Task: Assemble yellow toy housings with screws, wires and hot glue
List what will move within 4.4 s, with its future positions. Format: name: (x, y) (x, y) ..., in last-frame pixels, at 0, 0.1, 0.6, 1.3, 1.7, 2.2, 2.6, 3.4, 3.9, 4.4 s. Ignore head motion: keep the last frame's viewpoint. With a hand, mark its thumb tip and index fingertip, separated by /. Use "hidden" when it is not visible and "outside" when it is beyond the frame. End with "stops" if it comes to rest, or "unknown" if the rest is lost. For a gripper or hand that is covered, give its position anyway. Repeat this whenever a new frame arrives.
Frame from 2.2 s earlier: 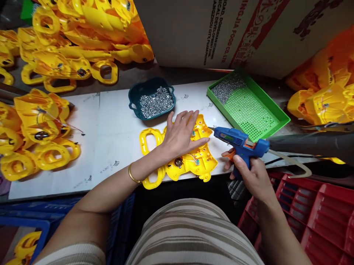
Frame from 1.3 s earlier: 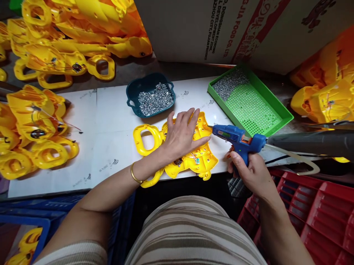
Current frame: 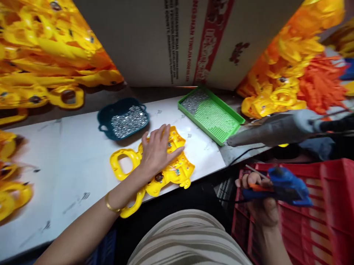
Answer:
blue hot glue gun: (281, 187) (294, 184) (271, 148) (255, 151) stops
left hand: (183, 146)/(171, 126) (183, 144)/(172, 125) (177, 153)/(165, 125) (169, 183)/(154, 162) (169, 183)/(154, 163) (168, 183)/(154, 163) (185, 173)/(186, 164) (186, 171)/(186, 173) (188, 172)/(187, 174) (189, 173)/(189, 175)
right hand: (269, 197)/(245, 183) (283, 187)/(265, 179) (264, 146)/(257, 147) (206, 176)/(202, 170) (162, 173)/(155, 166) (199, 164)/(198, 162) (199, 169)/(198, 167) (196, 172)/(191, 162) (195, 174)/(189, 164) (195, 176)/(189, 164)

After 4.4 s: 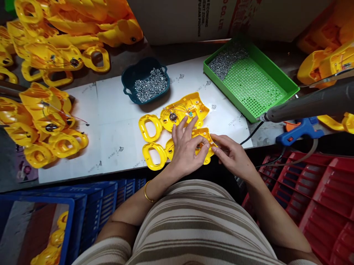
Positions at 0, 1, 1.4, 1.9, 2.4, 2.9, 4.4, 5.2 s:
yellow toy housing half: (184, 148) (182, 152) (180, 158) (183, 164) (182, 150) (179, 147) stops
left hand: (206, 145)/(206, 147) (204, 148)/(204, 151) (200, 154)/(202, 155) (205, 156)/(210, 141) (189, 143)/(186, 134) (164, 123)/(166, 123) (195, 102)/(194, 105) (195, 103)/(195, 107)
right hand: (213, 148)/(207, 136) (208, 147)/(204, 140) (204, 153)/(201, 145) (202, 154)/(198, 145) (189, 117)/(189, 115) (181, 95)/(181, 98) (201, 97)/(198, 99) (198, 99)/(194, 103)

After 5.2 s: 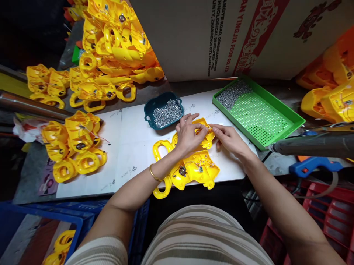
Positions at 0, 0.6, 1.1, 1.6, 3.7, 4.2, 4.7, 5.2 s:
yellow toy housing half: (189, 170) (189, 170) (184, 184) (185, 186) hidden hidden hidden hidden
yellow toy housing half: (188, 138) (188, 135) (181, 170) (180, 177) hidden hidden hidden hidden
left hand: (206, 129)/(205, 132) (204, 126)/(206, 129) (205, 172)/(202, 153) (194, 187)/(195, 154) unknown
right hand: (209, 127)/(204, 129) (205, 124)/(203, 121) (203, 172)/(198, 161) (204, 175)/(197, 164) unknown

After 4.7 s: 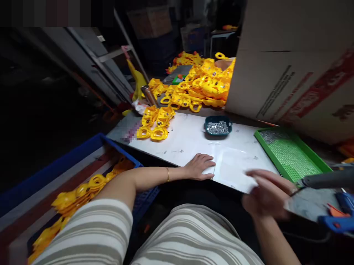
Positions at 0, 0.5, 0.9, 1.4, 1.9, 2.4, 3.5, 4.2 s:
yellow toy housing half: (163, 121) (163, 121) (164, 124) (170, 121) (221, 145) (232, 151) (252, 163) (256, 161)
yellow toy housing half: hidden hidden (165, 127) (170, 124) (220, 151) (230, 158) (220, 153) (220, 153)
small round speaker with wires: hidden hidden hidden hidden hidden (227, 156) (248, 169) (257, 163)
left hand: (213, 177)/(215, 165) (214, 177)/(215, 167) (164, 134)/(167, 124) (164, 133)/(165, 121) (207, 163)/(215, 146) (225, 169)/(220, 151) (254, 175)/(250, 167) (253, 163)/(251, 167)

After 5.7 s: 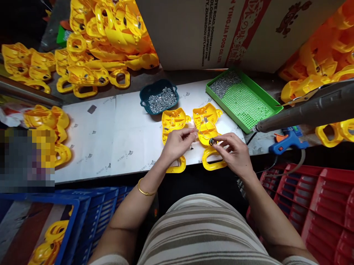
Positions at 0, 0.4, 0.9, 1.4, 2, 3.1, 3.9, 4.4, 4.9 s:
small round speaker with wires: (212, 141) (210, 145) (211, 143) (208, 135) (205, 134) stops
left hand: (198, 133)/(199, 132) (208, 128)/(214, 118) (209, 122)/(210, 124) (202, 130)/(203, 119) (207, 144)/(200, 125) (205, 142)/(201, 123) (188, 134)/(190, 134) (201, 135)/(202, 138) (202, 150)/(197, 149)
right hand: (214, 145)/(213, 141) (212, 147)/(212, 144) (212, 145)/(211, 142) (209, 136)/(208, 131) (207, 135)/(206, 131) (209, 141)/(208, 140) (210, 140)/(208, 136) (201, 142)/(200, 139) (212, 144)/(212, 144)

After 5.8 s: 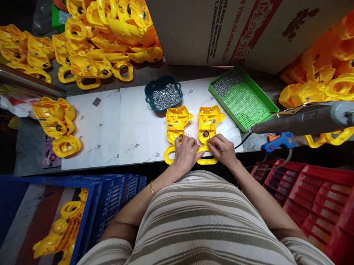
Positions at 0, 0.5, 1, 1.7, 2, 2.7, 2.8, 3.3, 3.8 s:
left hand: (203, 152)/(199, 150) (203, 151)/(199, 151) (197, 149)/(195, 147) (178, 146)/(176, 138) (176, 147)/(175, 141) (177, 138)/(177, 137) (178, 138)/(178, 137) (175, 136)/(176, 134) (173, 136)/(174, 134)
right hand: (210, 143)/(208, 143) (213, 152)/(207, 143) (222, 148)/(213, 139) (186, 143)/(182, 137) (187, 142)/(184, 136) (180, 141)/(181, 133) (181, 140)/(181, 132) (181, 140)/(180, 133) (178, 141)/(178, 135)

